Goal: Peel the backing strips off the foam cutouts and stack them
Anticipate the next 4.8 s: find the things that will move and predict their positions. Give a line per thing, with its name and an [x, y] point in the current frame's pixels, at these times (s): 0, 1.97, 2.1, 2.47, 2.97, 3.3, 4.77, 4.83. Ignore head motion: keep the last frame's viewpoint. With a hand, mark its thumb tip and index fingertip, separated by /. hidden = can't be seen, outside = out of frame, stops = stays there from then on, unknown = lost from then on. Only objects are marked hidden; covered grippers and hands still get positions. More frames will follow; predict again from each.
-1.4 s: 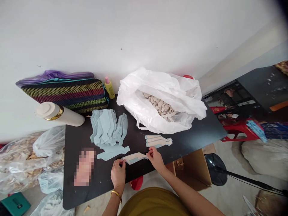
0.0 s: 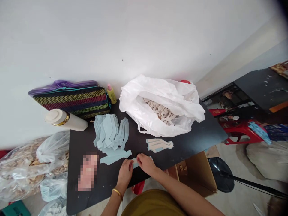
beige foam strip: [135, 160] [155, 147] stops
light blue cutout: [135, 164] [153, 150] stops
beige foam strip: hidden [183, 123] [176, 135] [157, 158] [144, 167] [144, 167] [135, 185] [131, 182]
light blue cutout: [116, 157] hidden hidden [135, 160] stops
right hand: [140, 160]/[138, 161] [193, 122]/[190, 126] [182, 138]/[182, 137] [162, 161]/[159, 164] [155, 166]/[153, 168] [154, 169]/[153, 172] [152, 160]/[152, 159] [150, 169]/[150, 168]

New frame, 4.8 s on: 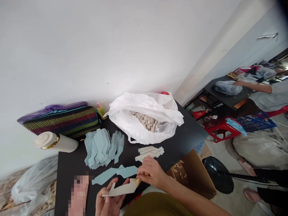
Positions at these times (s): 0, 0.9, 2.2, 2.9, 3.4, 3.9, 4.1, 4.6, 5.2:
beige foam strip: [122, 190] [118, 199] [122, 181] [128, 177] [130, 171] [130, 170] [130, 170] [131, 169] [133, 169]
tan backing paper strip: [137, 182] [134, 200] [145, 171] hidden hidden hidden hidden hidden hidden
left hand: [106, 189]/[110, 195] [100, 193]/[110, 192] [97, 192]/[97, 187] [114, 184]/[115, 182] [118, 173]/[119, 175] [119, 172]/[120, 174] [119, 172]/[120, 173] [120, 172]/[119, 174] [124, 175]/[128, 171]
right hand: [138, 173]/[139, 173] [135, 190]/[135, 196] [150, 166]/[148, 168] [142, 176]/[142, 175] [142, 168]/[143, 172] stops

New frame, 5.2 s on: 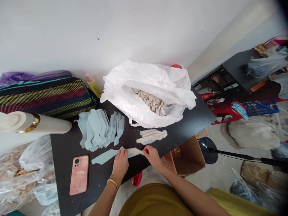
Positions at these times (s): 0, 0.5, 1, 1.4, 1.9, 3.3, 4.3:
beige foam strip: [134, 151] [136, 150] [136, 150] [133, 151] [128, 155] [152, 134] [156, 133]
light blue cutout: [131, 155] [131, 155] [131, 155] [132, 156] [128, 160] [151, 137] [152, 136]
light blue cutout: [106, 157] [106, 157] [106, 157] [106, 157] [106, 157] [106, 157] [128, 146]
left hand: [124, 156]/[128, 153] [132, 150]/[128, 152] [132, 150]/[128, 151] [125, 158]/[128, 156] [119, 157]/[121, 154] [115, 161]/[119, 153] unknown
right hand: [144, 150]/[144, 153] [145, 151]/[144, 152] [145, 152]/[145, 147] [143, 152]/[141, 151] [138, 154]/[134, 153] [151, 136]/[150, 130] [165, 157]/[153, 153]

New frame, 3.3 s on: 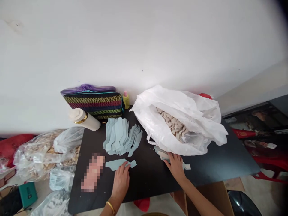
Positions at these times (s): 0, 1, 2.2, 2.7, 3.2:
light blue cutout: [119, 164] [141, 161] stops
beige foam strip: hidden hidden hidden [183, 131] [151, 175]
right hand: [166, 160]/[167, 152] [194, 182]/[182, 175] [186, 130]/[182, 130] [181, 129]/[179, 128] unknown

